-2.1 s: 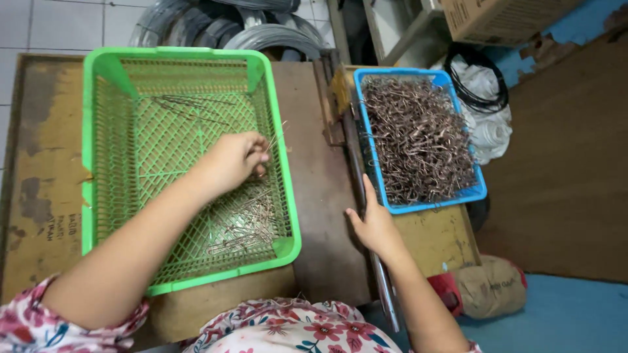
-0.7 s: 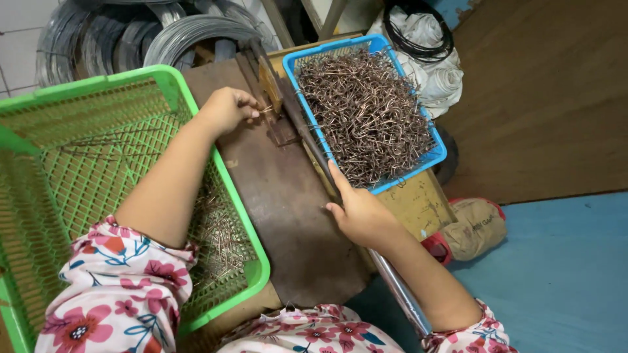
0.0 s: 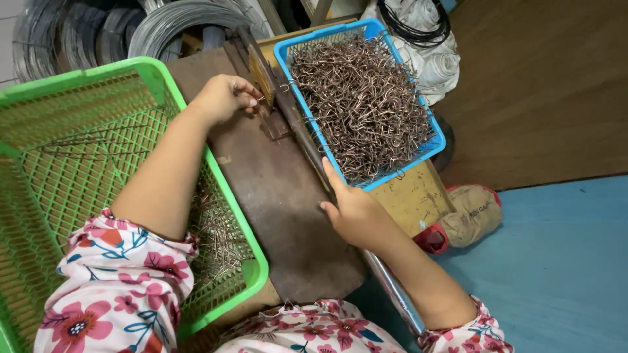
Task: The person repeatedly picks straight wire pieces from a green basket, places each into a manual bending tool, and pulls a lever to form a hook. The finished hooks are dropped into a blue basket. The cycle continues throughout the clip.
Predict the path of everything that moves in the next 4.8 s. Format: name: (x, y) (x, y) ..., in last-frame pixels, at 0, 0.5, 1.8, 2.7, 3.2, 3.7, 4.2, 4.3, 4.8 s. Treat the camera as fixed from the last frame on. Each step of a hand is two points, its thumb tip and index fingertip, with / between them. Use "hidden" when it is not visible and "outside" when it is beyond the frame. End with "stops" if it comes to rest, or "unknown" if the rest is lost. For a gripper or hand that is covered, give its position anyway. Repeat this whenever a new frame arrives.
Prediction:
metal bending tool lever: (329, 175) (323, 175) (325, 176) (329, 178) (316, 173) (323, 176) (322, 182) (321, 180) (316, 189)
copper wire piece: (263, 99) (265, 96) hidden hidden (257, 98) (281, 142) hidden hidden hidden
left hand: (252, 104)/(258, 97) (254, 103)/(259, 96) (364, 156)/(362, 120) (361, 157)/(358, 123) (247, 98)/(247, 96) (264, 140)/(266, 143) (369, 74)/(358, 12) (341, 88)/(326, 30) (173, 212)/(127, 176)
right hand: (328, 208)/(327, 162) (322, 209)/(321, 162) (324, 202)/(332, 197) (327, 200)/(336, 198) (319, 205)/(319, 162) (320, 207)/(319, 161) (322, 211)/(326, 167) (321, 212)/(326, 168) (318, 213)/(318, 170)

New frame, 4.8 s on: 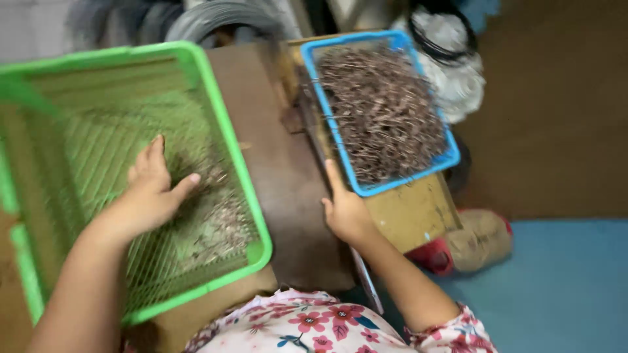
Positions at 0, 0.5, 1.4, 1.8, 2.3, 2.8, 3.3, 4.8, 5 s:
metal bending tool lever: (329, 181) (318, 167) (321, 170) (323, 170) (324, 172) (347, 175) (345, 172) (342, 174) (339, 171)
copper wire piece: hidden hidden hidden hidden (205, 161) (267, 100) (276, 97) (293, 93) (293, 93)
left hand: (191, 180)/(155, 140) (169, 184)/(166, 166) (194, 182)/(197, 174) (181, 169)/(199, 158) (209, 176)/(207, 150) (254, 101)/(257, 107) (270, 105)/(271, 101) (372, 140)/(373, 113) (372, 144)/(374, 112)
right hand: (327, 204)/(334, 163) (315, 195)/(320, 154) (316, 197)/(321, 156) (319, 197)/(324, 155) (320, 199)/(324, 157) (340, 195)/(342, 149) (340, 194)/(346, 149) (332, 194)/(345, 176) (332, 191)/(345, 172)

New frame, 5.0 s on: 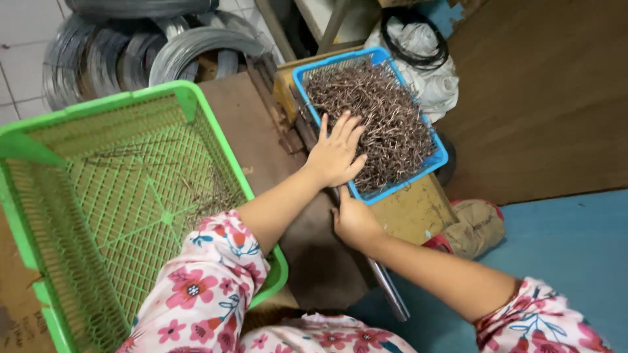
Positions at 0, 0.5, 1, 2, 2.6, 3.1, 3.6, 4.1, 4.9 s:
left hand: (364, 158)/(362, 128) (361, 165)/(366, 128) (363, 163)/(365, 127) (259, 119)/(266, 125) (278, 170)/(274, 162) (308, 93)/(264, 50) (231, 227)/(183, 194) (234, 235)/(211, 199) (210, 229)/(208, 207)
right hand: (332, 211)/(341, 189) (334, 215)/(341, 195) (336, 214)/(341, 192) (337, 218)/(335, 176) (339, 218)/(339, 181) (335, 218)/(338, 181) (331, 222)/(330, 182) (329, 214)/(329, 174) (327, 214)/(327, 174)

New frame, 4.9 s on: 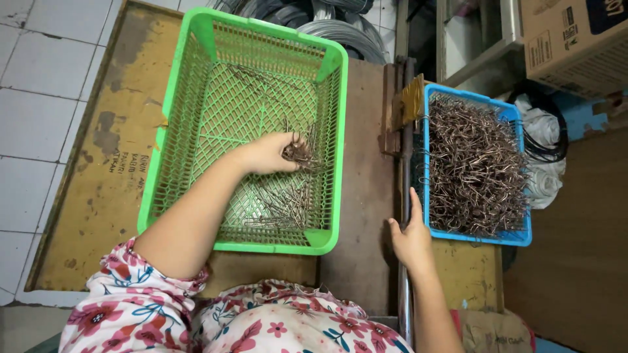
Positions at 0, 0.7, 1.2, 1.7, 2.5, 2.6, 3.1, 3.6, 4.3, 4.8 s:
metal bending tool lever: (406, 204) (407, 205) (409, 207) (406, 207) (437, 215) (436, 213) (429, 210) (426, 208) (414, 212) (412, 210)
copper wire piece: hidden hidden hidden (337, 158) (392, 128) (392, 126) (400, 124) (396, 126) (404, 129) hidden
left hand: (297, 170)/(303, 153) (311, 138)/(314, 152) (299, 150)/(303, 133) (332, 154)/(334, 152) (377, 125)/(375, 124) (381, 127)/(378, 123) (389, 130)/(393, 124) (386, 135)/(390, 117) (470, 209)/(475, 173) (468, 212)/(479, 176)
right hand: (391, 222)/(413, 189) (392, 224)/(413, 190) (393, 225)/(416, 192) (390, 227)/(413, 191) (421, 232)/(440, 196) (421, 232)/(439, 196) (416, 231)/(434, 197) (413, 230)/(431, 193) (402, 229)/(415, 221) (401, 226)/(412, 221)

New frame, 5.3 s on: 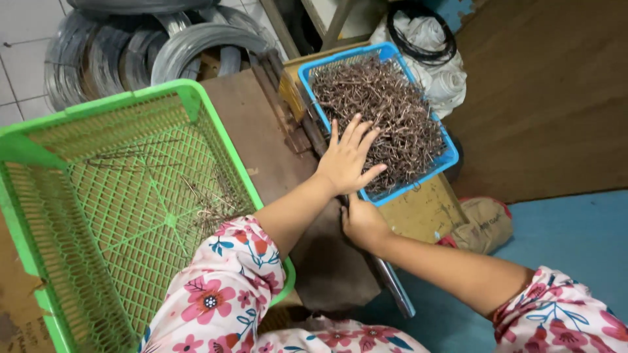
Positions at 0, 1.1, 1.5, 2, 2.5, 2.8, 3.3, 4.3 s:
metal bending tool lever: (339, 188) (342, 186) (339, 187) (350, 189) (348, 187) (342, 184) (333, 186) (334, 174)
copper wire piece: hidden (289, 114) (286, 119) (302, 157) hidden hidden hidden hidden
left hand: (385, 168)/(377, 129) (283, 117)/(282, 112) (283, 118)/(281, 114) (291, 154)/(289, 158) (418, 108)/(396, 111) (339, 147)/(316, 87) (229, 263)/(174, 217) (198, 244)/(179, 241)
right hand: (343, 209)/(350, 199) (342, 211)/(345, 172) (343, 213)/(340, 175) (348, 214)/(344, 171) (351, 213)/(352, 174) (349, 214)/(348, 174) (336, 213)/(335, 172) (338, 207)/(335, 168)

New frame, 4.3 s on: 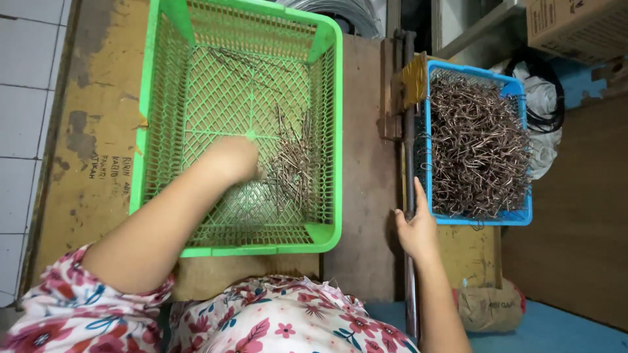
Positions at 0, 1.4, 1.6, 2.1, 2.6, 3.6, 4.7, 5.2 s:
metal bending tool lever: (410, 184) (412, 191) (412, 193) (441, 204) (444, 201) (430, 198) (418, 205) (421, 200)
copper wire piece: hidden (303, 149) (349, 121) (389, 106) (393, 110) (404, 106) (410, 112) hidden
left hand: (258, 174)/(244, 163) (300, 159)/(298, 127) (327, 147)/(331, 130) (372, 110)/(375, 107) (383, 114)/(387, 110) (394, 108)/(399, 105) (473, 198)/(481, 161) (472, 198)/(486, 160)
right hand: (395, 215)/(414, 179) (399, 218)/(418, 183) (403, 219)/(421, 185) (431, 221)/(446, 182) (433, 223)/(447, 185) (420, 224)/(435, 185) (403, 219)/(421, 204) (405, 215)/(420, 209)

